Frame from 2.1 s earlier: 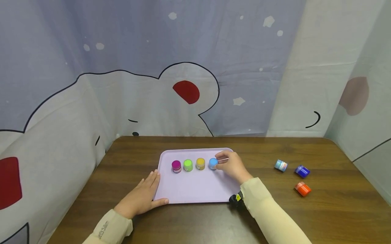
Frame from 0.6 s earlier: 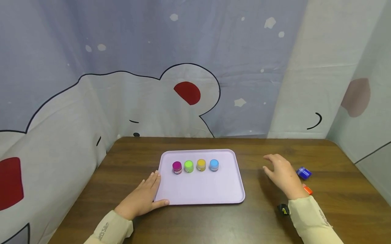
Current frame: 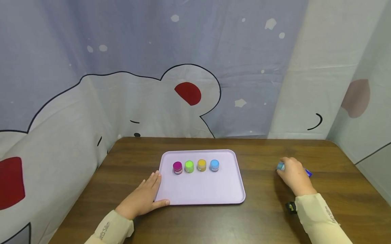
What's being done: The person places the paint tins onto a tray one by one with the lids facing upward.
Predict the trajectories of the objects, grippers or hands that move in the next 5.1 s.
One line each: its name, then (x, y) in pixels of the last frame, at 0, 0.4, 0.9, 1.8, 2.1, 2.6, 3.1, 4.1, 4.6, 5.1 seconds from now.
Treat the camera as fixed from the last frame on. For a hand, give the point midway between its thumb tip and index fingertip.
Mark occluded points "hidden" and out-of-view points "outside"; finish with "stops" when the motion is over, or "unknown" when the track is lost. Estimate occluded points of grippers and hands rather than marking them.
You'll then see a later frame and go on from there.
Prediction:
light blue paint tin: (281, 166) (280, 166) (279, 167) (268, 165) (260, 164) (249, 162) (238, 161) (228, 165) stops
right hand: (276, 164) (277, 166) (275, 167) (265, 163) (257, 162) (246, 161) (235, 159) (226, 164) (226, 163) (229, 162)

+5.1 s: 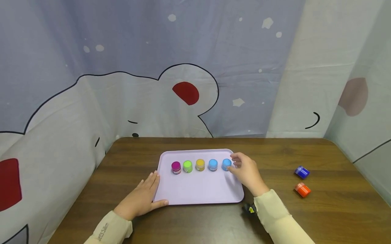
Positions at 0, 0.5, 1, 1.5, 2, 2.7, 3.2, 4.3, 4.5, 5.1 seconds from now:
orange-red paint tin: (302, 190) (302, 190) (302, 190) (302, 190) (302, 190) (302, 188) (298, 185) (283, 180) (276, 180) (252, 178)
right hand: (227, 162) (240, 166) (263, 173) (284, 178) (293, 181) (293, 185) (288, 183) (277, 177) (271, 174) (250, 172)

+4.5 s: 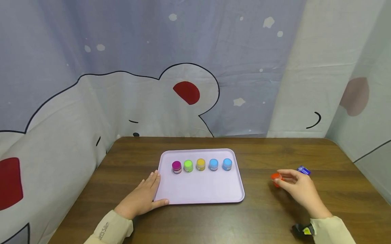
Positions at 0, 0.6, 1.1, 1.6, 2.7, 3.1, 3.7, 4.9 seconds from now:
orange-red paint tin: (277, 180) (253, 177) (230, 177) (213, 176) (186, 176) (182, 179) stops
right hand: (272, 174) (251, 172) (228, 172) (211, 172) (183, 174) (178, 178) (178, 180) (201, 172)

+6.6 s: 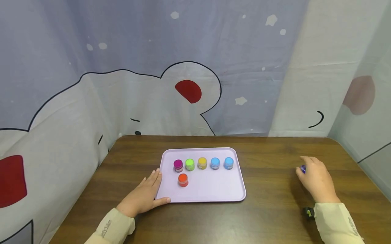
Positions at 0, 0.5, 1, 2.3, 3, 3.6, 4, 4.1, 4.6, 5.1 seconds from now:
dark blue paint tin: (303, 169) (303, 169) (302, 169) (267, 164) (239, 167) (220, 169) (210, 170) (208, 172) (201, 177) hidden
right hand: (295, 163) (299, 167) (298, 169) (264, 159) (238, 162) (218, 166) (209, 168) (207, 169) (199, 175) unknown

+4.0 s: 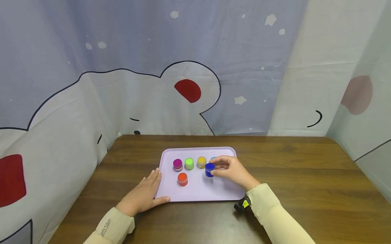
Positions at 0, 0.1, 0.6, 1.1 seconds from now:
dark blue paint tin: (210, 169) (208, 171) (201, 176) hidden
right hand: (208, 167) (206, 169) (199, 174) unknown

